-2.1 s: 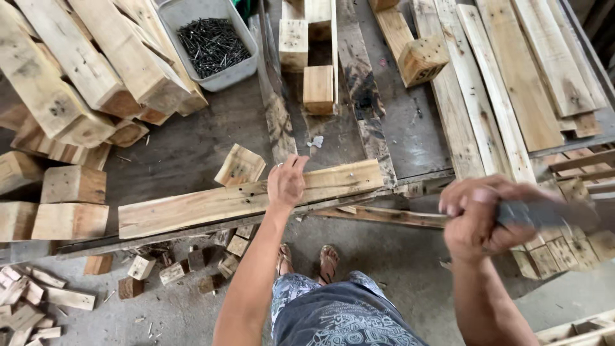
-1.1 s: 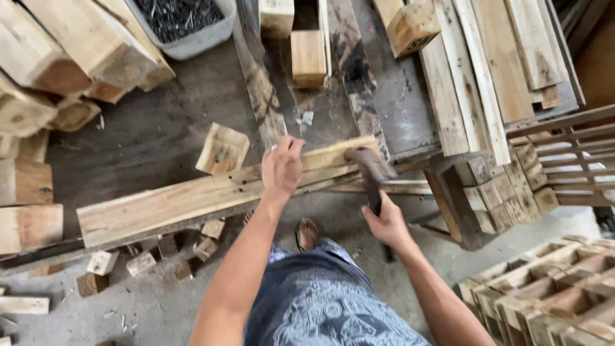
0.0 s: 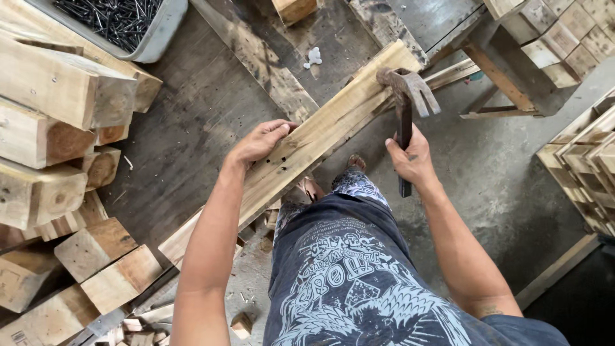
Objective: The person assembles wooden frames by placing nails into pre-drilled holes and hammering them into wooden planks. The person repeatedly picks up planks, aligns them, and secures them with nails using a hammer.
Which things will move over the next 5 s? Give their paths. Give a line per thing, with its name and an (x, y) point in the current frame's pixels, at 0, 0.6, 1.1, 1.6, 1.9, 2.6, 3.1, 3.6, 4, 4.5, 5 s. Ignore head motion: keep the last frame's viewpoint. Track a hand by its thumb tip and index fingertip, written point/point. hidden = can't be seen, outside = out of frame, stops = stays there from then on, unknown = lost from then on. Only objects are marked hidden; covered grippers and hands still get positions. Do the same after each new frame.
claw hammer: (405, 120) (409, 120) (458, 122) (404, 143) (413, 166) (396, 165) (356, 144) (405, 122) (422, 118) (401, 116) (432, 81)
wooden plank with dark nail holes: (293, 154) (286, 156) (289, 152) (286, 144) (286, 144) (286, 144) (286, 144) (283, 149) (279, 153) (282, 155) (285, 151)
left hand: (288, 127)/(297, 125) (292, 192)/(260, 144) (288, 184)/(266, 145) (255, 159)/(230, 135) (259, 164)/(254, 151) (290, 144)/(291, 139) (297, 147)/(296, 139) (298, 168)/(263, 131) (301, 168)/(268, 132) (307, 168)/(272, 132) (312, 166)/(275, 135)
right hand: (391, 139)/(399, 141) (393, 141)/(402, 143) (430, 146)/(440, 149) (392, 171)/(401, 170) (403, 190)/(410, 187) (392, 191)/(400, 188) (364, 175)/(366, 155) (400, 161)/(400, 143) (408, 170)/(408, 149) (402, 168)/(400, 145) (418, 145)/(419, 127)

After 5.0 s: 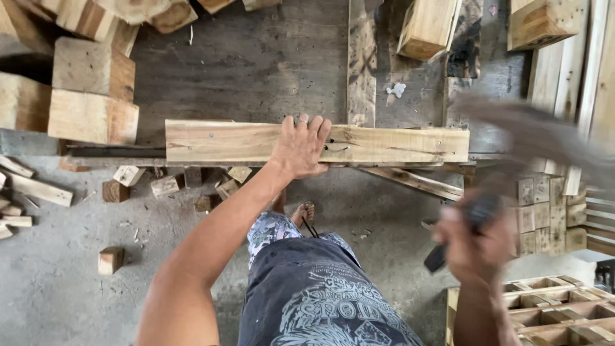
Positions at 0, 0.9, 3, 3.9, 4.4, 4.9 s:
claw hammer: (495, 178) (470, 186) hidden (481, 181) (566, 232) (598, 275)
left hand: (327, 172)/(320, 125) (321, 171)/(321, 123) outside (324, 130)/(317, 117) (284, 118)/(280, 113) (283, 120)/(277, 122)
right hand: (447, 214)/(459, 202) (435, 215)/(442, 219) unknown

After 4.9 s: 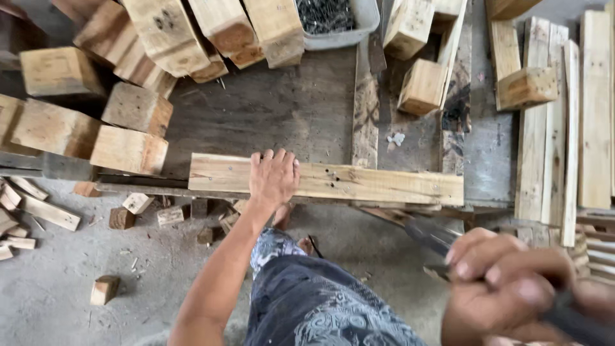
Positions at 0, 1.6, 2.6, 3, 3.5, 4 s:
claw hammer: (577, 317) (441, 288) outside (532, 336) outside (518, 295)
wooden plank with dark nail holes: (327, 181) (453, 37) hidden hidden hidden (467, 103)
grayish wooden block: hidden hidden (534, 254) (534, 254) (485, 273) (441, 241)
pinkish stamped wooden block: hidden hidden (538, 282) (538, 282) (493, 304) (473, 266)
yellowish wooden block: hidden hidden (542, 308) (542, 308) (509, 334) (511, 287)
left hand: (295, 161)/(289, 162) (443, 85)/(419, 71) (513, 257)/(501, 250) (538, 243)/(524, 220) (482, 272)/(476, 251) (429, 245)/(413, 216)
right hand: (463, 269)/(463, 258) (388, 250)/(395, 249) (480, 336)/(481, 338) (530, 317)/(534, 324) (490, 340)/(496, 342) (495, 298)/(500, 294)

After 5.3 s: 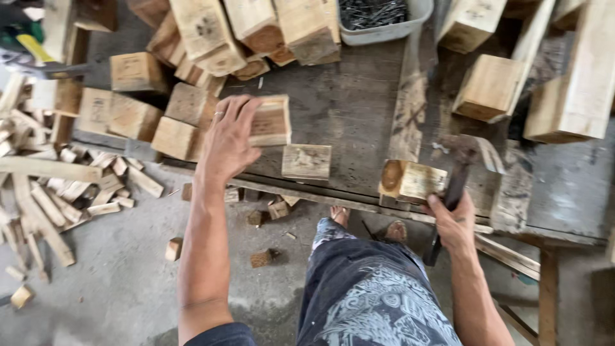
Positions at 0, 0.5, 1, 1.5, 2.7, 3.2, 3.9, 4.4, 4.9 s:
claw hammer: (456, 183) (458, 189) (459, 186) (456, 186) (464, 186) (468, 189) (469, 191) (463, 195) (462, 194)
pinkish stamped wooden block: (261, 121) (245, 152) (249, 166) (230, 152) (265, 142) (260, 166) (262, 165) (246, 156) (253, 165)
left hand: (258, 155)/(259, 107) (253, 182)/(240, 148) (243, 188)/(243, 143) (219, 162)/(223, 149) (269, 159)/(253, 124) (268, 188)/(255, 144) (252, 185)/(263, 138) (230, 172)/(244, 153) (252, 194)/(233, 147)
right hand: (432, 195)/(440, 188) (435, 198)/(444, 193) (435, 197)/(445, 193) (433, 195)/(442, 189) (442, 199)/(448, 191) (446, 200)/(450, 192) (446, 201)/(450, 193) (442, 205)/(446, 197) (441, 203)/(445, 194)

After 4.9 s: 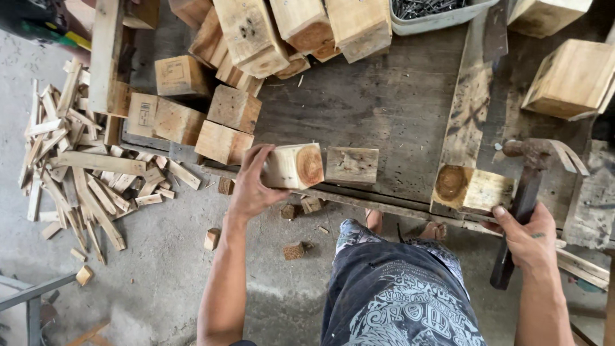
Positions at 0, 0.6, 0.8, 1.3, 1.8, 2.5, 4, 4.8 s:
claw hammer: (526, 197) (528, 196) (521, 195) (508, 194) (518, 209) outside (530, 199) (404, 173)
grayish wooden block: (352, 165) (352, 165) (352, 165) (388, 184) (392, 186) (399, 189) (379, 194) (324, 184)
yellowish wooden block: (474, 190) (476, 188) (469, 187) (466, 190) (478, 202) (553, 212) (536, 210) (396, 191)
left hand: (291, 194)/(271, 147) (288, 193)/(289, 144) (289, 195)/(296, 147) (362, 204)/(380, 162) (423, 228)/(449, 167) (466, 225)/(488, 178) (369, 219)/(355, 169) (315, 184)/(320, 181)
right hand: (499, 206)/(504, 196) (501, 204)/(506, 195) (495, 204)/(498, 193) (480, 205)/(488, 194) (480, 218)/(491, 208) (577, 292)/(591, 282) (539, 227)/(552, 203) (412, 197)/(424, 171)

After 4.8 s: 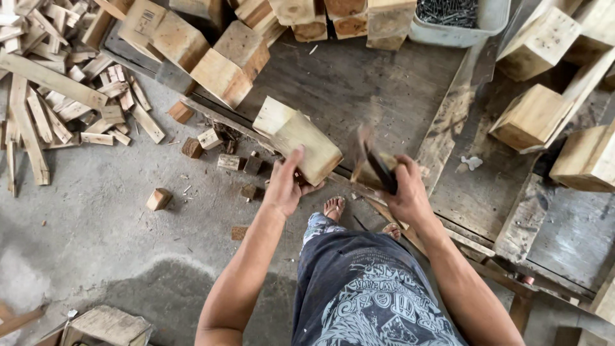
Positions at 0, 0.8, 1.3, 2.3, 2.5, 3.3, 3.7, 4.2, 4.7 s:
claw hammer: (379, 167) (505, 222) (551, 285) (554, 306) (568, 255) (571, 236) stops
grayish wooden block: (307, 149) (382, 166) (516, 217) (489, 235) (474, 234) (478, 231) (478, 231) hidden hidden
yellowish wooden block: (373, 173) (397, 173) stops
tan wooden plank: outside outside outside outside outside outside outside (407, 175) (417, 163)
left hand: (298, 149)/(299, 155) (385, 195)/(352, 154) (463, 238)/(489, 229) (455, 226)/(430, 202) (438, 223)/(418, 197) (387, 221)/(379, 198) (347, 189)/(340, 182) (247, 116)/(223, 113) (235, 120)/(221, 115)
right hand: (379, 193)/(397, 171) (473, 235)/(489, 215) (506, 288)/(518, 274) (511, 304)/(522, 295) (526, 269)/(550, 267) outside (608, 345)/outside (457, 242)/(463, 200) (464, 260)/(493, 221)

